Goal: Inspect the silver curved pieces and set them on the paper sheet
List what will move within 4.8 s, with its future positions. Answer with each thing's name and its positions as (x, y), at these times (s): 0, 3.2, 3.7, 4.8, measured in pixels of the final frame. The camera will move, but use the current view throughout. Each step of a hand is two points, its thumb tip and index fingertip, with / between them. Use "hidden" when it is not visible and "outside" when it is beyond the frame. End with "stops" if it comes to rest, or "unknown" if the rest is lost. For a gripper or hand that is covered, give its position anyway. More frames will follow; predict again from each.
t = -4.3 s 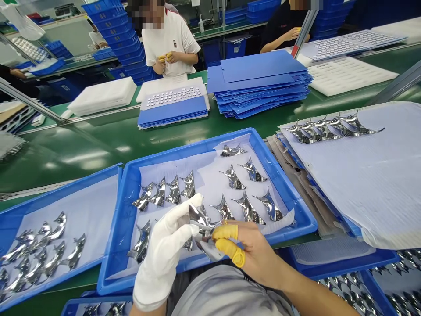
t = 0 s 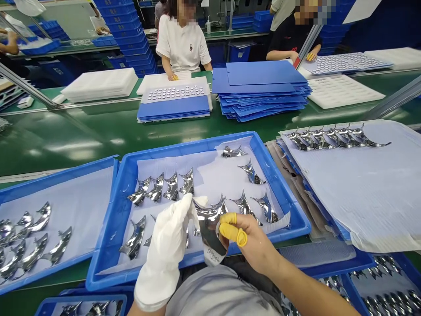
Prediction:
silver curved piece: (211, 228) (208, 236) (205, 228) (205, 179)
left hand: (187, 211)/(188, 201) (200, 208)/(201, 196) (195, 220)/(192, 202) (169, 207)/(173, 201)
right hand: (218, 227)/(223, 244) (215, 233)/(219, 242) (215, 235)/(213, 243) (196, 173)/(200, 179)

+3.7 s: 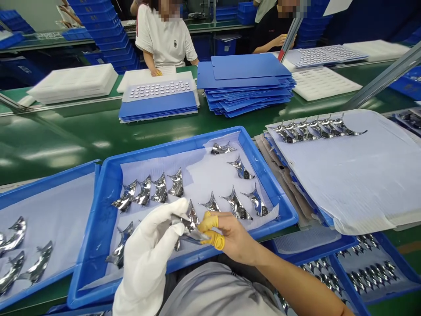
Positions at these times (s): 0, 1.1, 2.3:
silver curved piece: (191, 230) (195, 177) (195, 175)
silver curved piece: (222, 148) (222, 148) (194, 229)
left hand: (180, 222)/(175, 204) (153, 211)/(159, 204) (194, 211)/(197, 192)
right hand: (200, 237)/(200, 244) (185, 172)/(190, 178) (205, 216)/(193, 210)

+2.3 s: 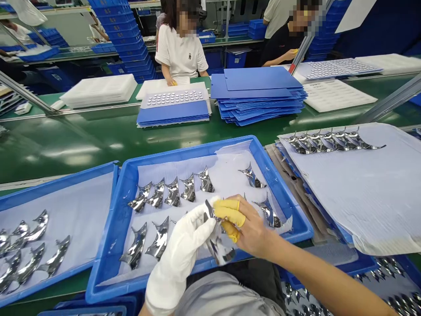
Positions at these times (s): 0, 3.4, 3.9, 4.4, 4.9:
silver curved piece: (218, 233) (370, 141) stops
silver curved piece: (253, 177) (253, 181) (255, 210) (235, 231) (203, 256)
left hand: (213, 217)/(213, 199) (236, 192)/(231, 187) (252, 201)/(247, 183) (228, 208)/(235, 211) unknown
right hand: (224, 222)/(215, 216) (248, 170)/(248, 174) (267, 202)/(255, 192) (249, 248)/(238, 246) (207, 262)/(213, 264)

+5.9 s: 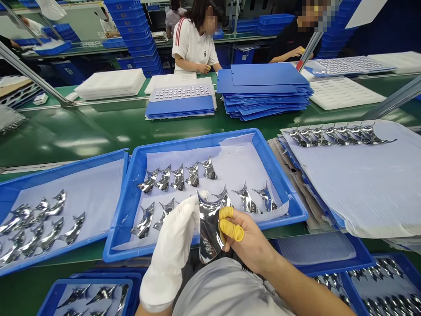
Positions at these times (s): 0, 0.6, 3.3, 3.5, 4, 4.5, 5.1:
silver curved piece: (211, 225) (218, 204) hidden hidden (348, 123) stops
silver curved piece: (144, 221) (144, 221) (145, 209) (188, 213) (202, 220) (201, 224) (200, 223)
left hand: (187, 213)/(194, 204) (194, 214)/(194, 212) (150, 190)/(147, 189) (171, 190)/(173, 186) (185, 191)/(195, 184) (174, 201)/(181, 189) (184, 203)/(189, 194)
right hand: (218, 223)/(220, 227) (220, 212)/(222, 217) (280, 186)/(273, 181) (228, 199)/(217, 193) (209, 208)/(208, 211) (210, 220)/(205, 228) (210, 225)/(204, 230)

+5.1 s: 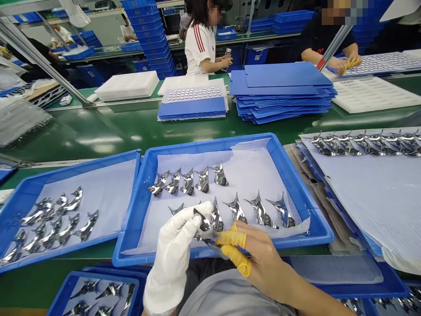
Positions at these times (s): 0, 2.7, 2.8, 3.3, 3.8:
silver curved piece: (209, 233) (217, 236) (219, 230) (213, 221) (220, 205)
left hand: (195, 216)/(200, 205) (206, 207)/(209, 197) (207, 210)/(204, 199) (202, 213)/(200, 197) (194, 210)/(193, 193)
right hand: (224, 245)/(218, 250) (227, 234)/(230, 241) (228, 229)/(230, 238) (228, 227)/(221, 235) (232, 211)/(232, 217)

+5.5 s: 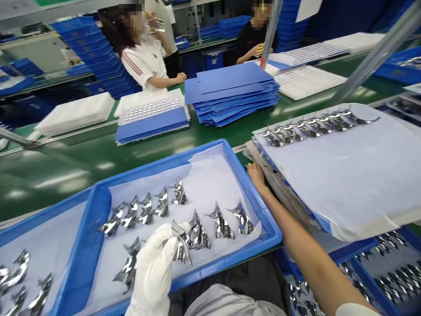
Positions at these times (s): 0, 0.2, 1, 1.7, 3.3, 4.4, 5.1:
silver curved piece: (183, 241) (179, 246) (172, 252) (178, 253) (162, 261) (176, 245) (186, 244)
small white tool: hidden hidden (178, 246) (176, 246) (167, 264) (217, 212) (257, 171)
left hand: (177, 239)/(175, 227) (172, 241)/(174, 231) (164, 245)/(165, 233) (170, 247)/(178, 239) (163, 248)/(171, 242) (165, 241)/(168, 235) (178, 236)/(180, 234)

